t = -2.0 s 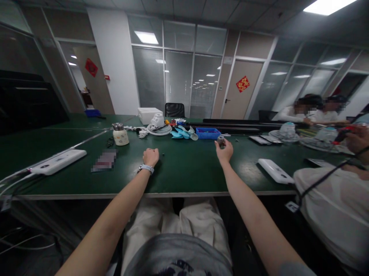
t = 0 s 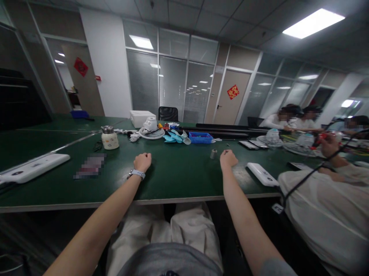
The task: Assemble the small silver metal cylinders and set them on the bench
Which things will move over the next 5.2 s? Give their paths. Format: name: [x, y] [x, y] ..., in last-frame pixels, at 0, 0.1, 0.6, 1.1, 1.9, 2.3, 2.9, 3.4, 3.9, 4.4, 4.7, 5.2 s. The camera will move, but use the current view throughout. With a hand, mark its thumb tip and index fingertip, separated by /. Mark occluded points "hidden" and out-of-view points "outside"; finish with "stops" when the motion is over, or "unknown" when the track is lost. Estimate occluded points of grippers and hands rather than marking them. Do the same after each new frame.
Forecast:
small silver metal cylinder: [213, 154] [213, 154] [213, 154] [199, 154] [172, 154] [170, 156] [169, 157] [169, 156] [200, 149] [206, 152] [210, 153] [210, 153]
tiny dark screw: hidden hidden hidden hidden hidden hidden [159, 148] [161, 159] [157, 159] stops
left hand: [148, 154]/[149, 158] [148, 154]/[150, 158] [149, 154]/[150, 159] [151, 155]/[150, 159] [162, 152]/[161, 152] [169, 153]/[168, 152] [158, 148]/[155, 149] [161, 158]/[157, 158] [156, 154]/[154, 155] [156, 154]/[155, 157] [153, 152]/[153, 155] [151, 151]/[151, 154]
right hand: [225, 151]/[226, 152] [226, 152]/[226, 153] [223, 149]/[228, 144] [210, 154]/[211, 147] [170, 158]/[170, 149] [166, 160]/[170, 146] [165, 161]/[171, 146] [165, 161]/[168, 150] [198, 151]/[200, 144] [208, 154]/[209, 145] [170, 156]/[171, 148] [157, 161]/[156, 157]

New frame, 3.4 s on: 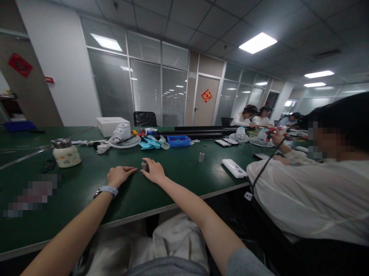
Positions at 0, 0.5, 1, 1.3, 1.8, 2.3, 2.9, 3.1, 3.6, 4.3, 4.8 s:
small silver metal cylinder: [145, 166] [177, 153] [184, 155] [187, 156] [187, 156] [187, 156] hidden hidden hidden [187, 155] [188, 155]
tiny dark screw: [137, 169] [132, 170] [132, 170] [132, 170] [130, 173] [136, 167] [182, 150] [185, 149] [187, 150] hidden hidden
left hand: [137, 169]/[132, 169] [131, 165]/[128, 166] [130, 165]/[129, 168] [126, 163]/[127, 166] [123, 163]/[125, 166] [125, 163]/[126, 166] stops
right hand: [141, 171]/[143, 159] [176, 155]/[178, 148] [186, 157]/[187, 148] [146, 165]/[146, 156] [131, 173]/[130, 168] [140, 168]/[137, 167] [184, 152]/[182, 149] [187, 151]/[184, 148] [188, 151]/[187, 149] [186, 155]/[187, 151] [187, 154]/[189, 147]

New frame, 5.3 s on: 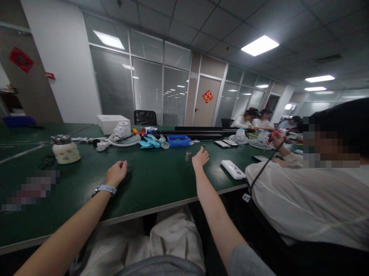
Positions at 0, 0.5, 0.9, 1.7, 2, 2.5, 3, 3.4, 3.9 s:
small silver metal cylinder: [200, 154] [198, 150] [149, 161] [141, 165] [141, 166] [190, 150] [196, 159] stops
tiny dark screw: hidden hidden hidden [136, 157] [134, 167] [133, 168] [133, 168] [132, 168] [142, 161]
left hand: [127, 162]/[127, 166] [127, 162]/[127, 165] [136, 160]/[134, 161] [135, 158]/[134, 159] [134, 166]/[130, 168] [131, 161]/[128, 167] [127, 159]/[129, 166] [120, 162]/[121, 163] [120, 162]/[121, 163]
right hand: [198, 156]/[203, 148] [196, 149]/[202, 144] [145, 164]/[149, 152] [136, 172]/[142, 157] [136, 173]/[142, 158] [187, 149]/[192, 145] [195, 157]/[200, 153] [146, 164]/[148, 160] [144, 161]/[147, 161]

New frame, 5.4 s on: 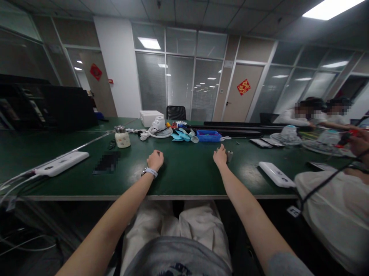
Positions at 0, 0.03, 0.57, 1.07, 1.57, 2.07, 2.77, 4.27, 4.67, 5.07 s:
small silver metal cylinder: hidden hidden [175, 154] [173, 157] [173, 157] [176, 156] [217, 152] hidden hidden hidden
left hand: [160, 153]/[161, 153] [161, 153]/[161, 153] [174, 153]/[174, 150] [174, 152]/[174, 152] [169, 154]/[166, 154] [170, 157]/[167, 157] [166, 152]/[165, 156] [159, 149]/[161, 154] stops
right hand: [216, 152]/[222, 145] [216, 152]/[223, 145] [172, 158]/[176, 147] [169, 160]/[174, 148] [168, 160]/[174, 149] [172, 159]/[175, 152] [216, 151]/[218, 147] [214, 149]/[219, 146] [213, 152]/[218, 148] [213, 152]/[218, 147]

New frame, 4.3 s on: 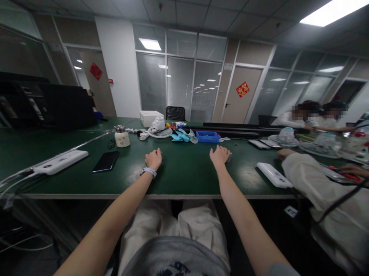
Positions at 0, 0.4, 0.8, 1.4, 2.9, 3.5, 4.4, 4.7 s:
small silver metal cylinder: [229, 156] [229, 156] [229, 156] hidden hidden [189, 149] [175, 156] [176, 156]
left hand: [159, 149]/[161, 154] [159, 149]/[161, 154] [160, 149]/[162, 155] [160, 150]/[162, 155] [161, 151]/[162, 155] [169, 150]/[167, 152] [167, 152]/[165, 152] [167, 157]/[165, 157]
right hand: [213, 150]/[218, 146] [212, 152]/[217, 149] [212, 153]/[217, 148] [220, 151]/[223, 145] [223, 154]/[231, 149] [185, 151]/[191, 142] [170, 161]/[175, 150] [170, 161]/[174, 151]

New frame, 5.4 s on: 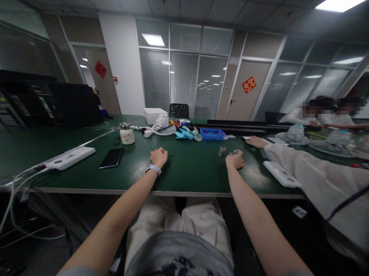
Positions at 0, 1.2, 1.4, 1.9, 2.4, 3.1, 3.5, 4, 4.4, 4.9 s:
small silver metal cylinder: [221, 151] [221, 151] [221, 151] [221, 151] [221, 151] [192, 152] [176, 152] [178, 153] [189, 148] [220, 150]
tiny dark screw: [171, 156] [226, 142] [235, 148] [235, 148] hidden hidden hidden hidden hidden hidden
left hand: [164, 152]/[165, 154] [162, 152]/[166, 154] [162, 153]/[166, 154] [163, 154]/[167, 155] [164, 154]/[167, 155] [168, 152]/[172, 153] [176, 149]/[176, 149] [172, 153]/[168, 153] stops
right hand: [231, 155]/[237, 151] [228, 141]/[228, 142] [238, 148]/[239, 149] [237, 148]/[237, 149] [231, 145]/[235, 140] unknown

